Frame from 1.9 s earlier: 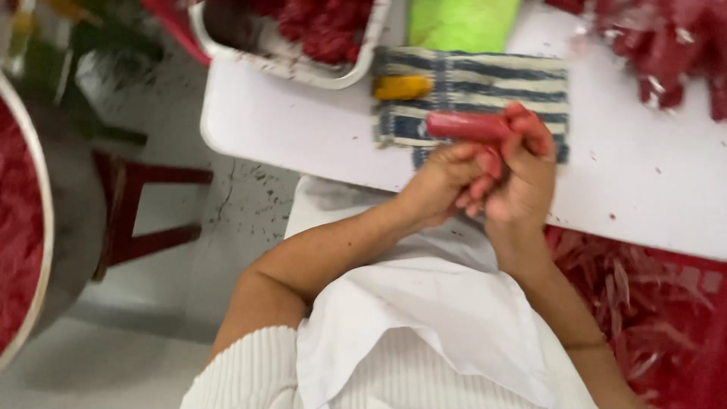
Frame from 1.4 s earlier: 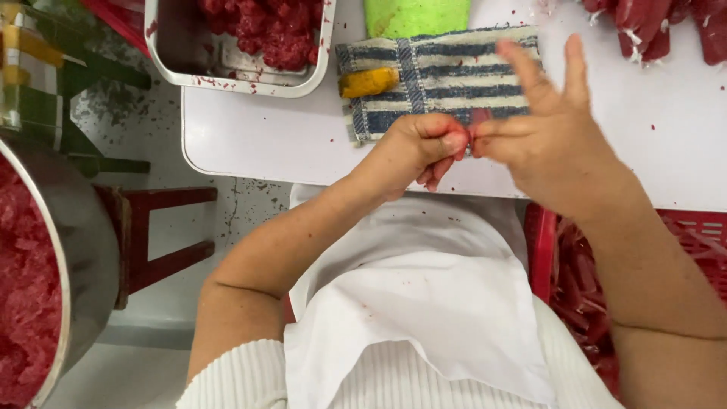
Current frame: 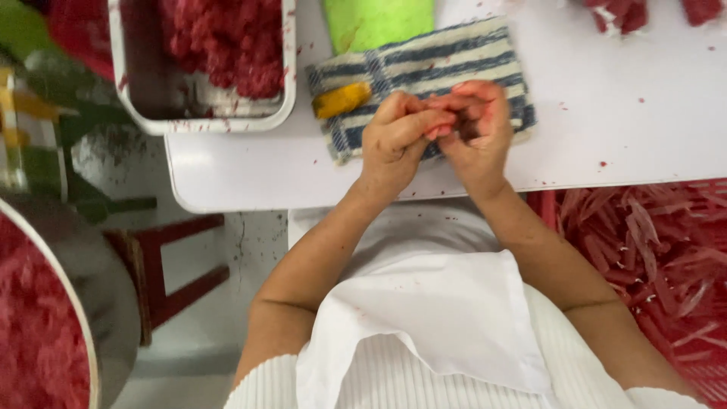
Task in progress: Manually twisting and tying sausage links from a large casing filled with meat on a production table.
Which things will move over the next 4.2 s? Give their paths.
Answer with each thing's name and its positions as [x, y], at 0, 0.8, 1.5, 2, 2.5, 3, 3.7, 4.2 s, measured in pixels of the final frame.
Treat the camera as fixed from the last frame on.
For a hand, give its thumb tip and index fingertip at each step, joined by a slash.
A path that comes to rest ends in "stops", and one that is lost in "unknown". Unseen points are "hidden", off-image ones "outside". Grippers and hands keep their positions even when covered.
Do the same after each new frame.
red sausage in clear casing: hidden hidden [468, 129] [424, 154] [397, 172] [336, 198] [210, 242] [349, 151]
left hand: [441, 128]/[446, 113] [485, 156]/[507, 151] [477, 149]/[473, 103] [436, 169]/[425, 172] [419, 179]/[385, 190] [354, 225]/[338, 209] [205, 255]/[248, 248] [341, 179]/[338, 94]
right hand: [431, 133]/[452, 92] [667, 59]/[649, 29] [508, 114]/[516, 58] [536, 113]/[571, 44] [424, 148]/[426, 158] [355, 160]/[388, 168] [237, 48]/[205, 12] [363, 138]/[370, 160]

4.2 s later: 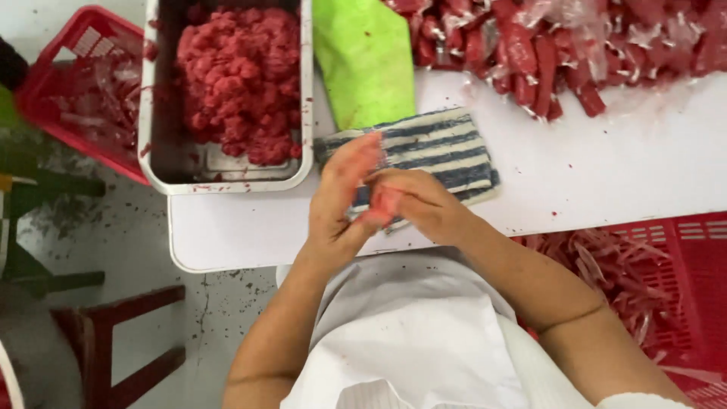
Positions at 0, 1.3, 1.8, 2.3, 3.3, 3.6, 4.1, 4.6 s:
red sausage in clear casing: [383, 202] [463, 201] [432, 197] [422, 174] [440, 180] [450, 159] [509, 225] hidden
left hand: [387, 222]/[376, 158] [458, 192]/[461, 187] [412, 247]/[415, 254] [445, 199]/[452, 207] [453, 208]/[434, 191] [435, 170]/[420, 140] [503, 180]/[504, 184] [531, 101]/[538, 93]
right hand: [393, 192]/[393, 211] [457, 189]/[449, 195] [442, 237]/[433, 240] [450, 178]/[450, 180] [442, 184]/[439, 174] [429, 159]/[454, 133] [504, 231]/[495, 242] [539, 244]/[518, 235]

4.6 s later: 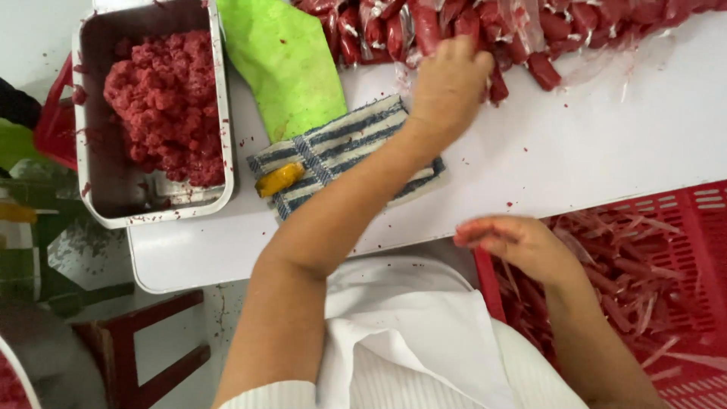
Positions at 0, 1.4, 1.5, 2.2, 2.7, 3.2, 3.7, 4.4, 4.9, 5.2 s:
red sausage in clear casing: hidden [263, 236] [260, 240] [225, 265] [151, 344] [253, 229] [359, 203] [358, 207] [335, 179] [329, 164]
left hand: [466, 81]/[474, 71] [273, 242]/[267, 245] [277, 247]/[267, 242] [204, 289]/[227, 284] [153, 346]/[169, 345] [268, 259]/[256, 206] [357, 196]/[359, 190] [348, 253]/[353, 263] [365, 206]/[373, 223] [344, 200]/[346, 213]
right hand: [479, 240]/[461, 230] [269, 216]/[280, 226] [262, 217]/[274, 229] [246, 246]/[228, 227] [292, 73]/[286, 88] [252, 207]/[273, 228] [363, 206]/[360, 215] [358, 247]/[357, 248] [358, 196]/[364, 198] [356, 204]/[353, 199]

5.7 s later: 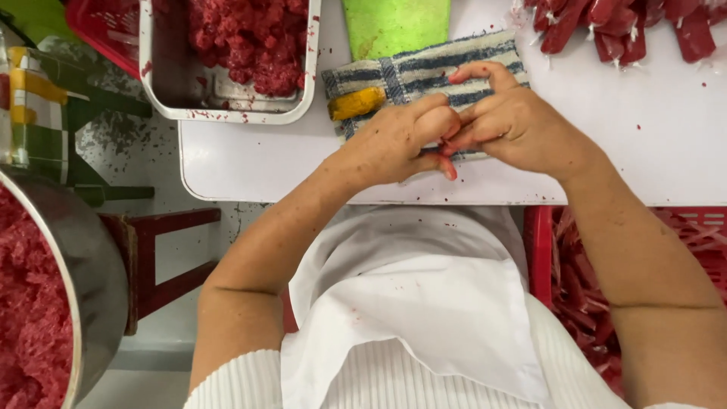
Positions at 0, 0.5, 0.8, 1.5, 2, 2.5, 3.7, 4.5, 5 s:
red sausage in clear casing: [448, 143] [473, 149] [467, 146] [621, 235] hidden hidden hidden hidden hidden
red sausage in clear casing: hidden hidden hidden hidden hidden hidden [421, 144] [371, 169] [319, 195]
left hand: [459, 170]/[443, 134] [453, 153]/[445, 118] [464, 157]/[471, 159] [445, 105]/[468, 74] [468, 126]/[474, 118] [469, 126]/[472, 121] [428, 155]/[416, 151] [386, 179]/[371, 169] [330, 221]/[322, 201]
right hand: [455, 142]/[445, 149] [444, 152]/[482, 114] [447, 159]/[457, 121] [641, 226]/[619, 241] outside outside [475, 98]/[488, 29] [387, 141]/[396, 157] [356, 143]/[383, 149]

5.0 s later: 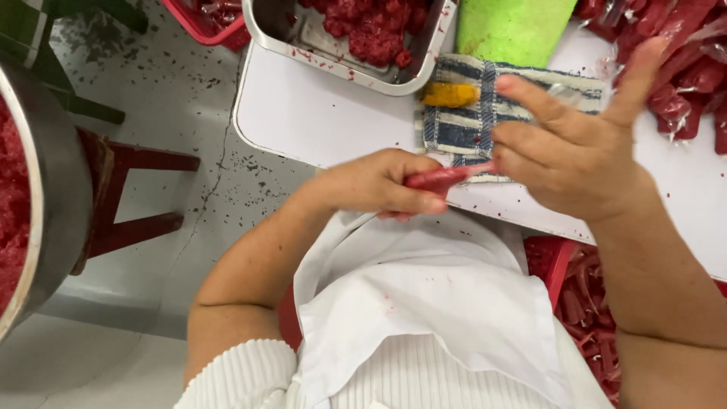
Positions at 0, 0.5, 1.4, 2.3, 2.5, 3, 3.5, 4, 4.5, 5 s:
red sausage in clear casing: [429, 180] [340, 226] [532, 145] [522, 158] [529, 156] [519, 262] [565, 115] [559, 170] [554, 180] [541, 165]
left hand: [447, 208]/[435, 187] [370, 234]/[347, 230] [561, 151]/[570, 140] [477, 185]/[478, 200] [493, 193]/[496, 206] [506, 218]/[518, 230] [561, 162]/[552, 174] [559, 182]/[550, 177] [548, 195]/[545, 170] [532, 168]/[537, 138]
right hand: [492, 139]/[502, 153] [628, 89]/[644, 106] [508, 155]/[498, 146] [476, 192]/[482, 178] [494, 188]/[494, 179] [592, 258]/[577, 255] [574, 136]/[573, 140] [571, 172]/[553, 182] [553, 182]/[542, 179] [515, 160]/[568, 121]

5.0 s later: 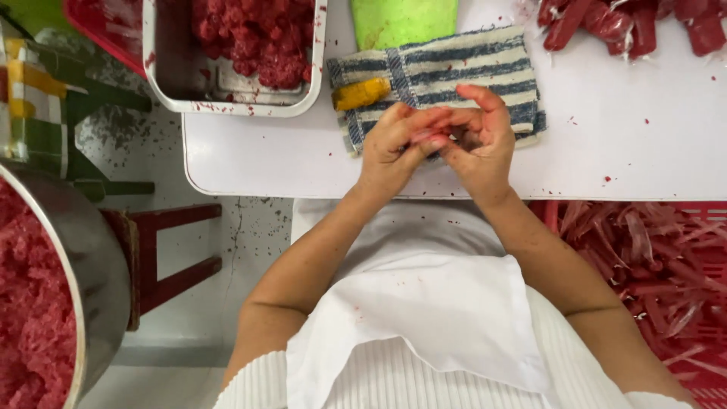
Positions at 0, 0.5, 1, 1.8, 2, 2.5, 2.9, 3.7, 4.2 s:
red sausage in clear casing: [452, 133] [486, 204] hidden hidden hidden hidden hidden hidden hidden
red sausage in clear casing: hidden hidden hidden [486, 113] [453, 130] [405, 151] [368, 154] [308, 192] [242, 239]
left hand: [440, 140]/[434, 109] [487, 173]/[480, 180] [502, 186]/[517, 174] [499, 148]/[492, 80] [461, 151]/[463, 125] [408, 162]/[402, 173] [379, 161]/[362, 167] [315, 218]/[323, 201] [258, 245]/[259, 249]
right hand: [430, 135]/[468, 80] [482, 218]/[481, 212] outside [515, 120]/[537, 90] [508, 130]/[551, 78] [418, 146]/[436, 131] [414, 121]/[419, 144] [329, 155]/[357, 149] unknown

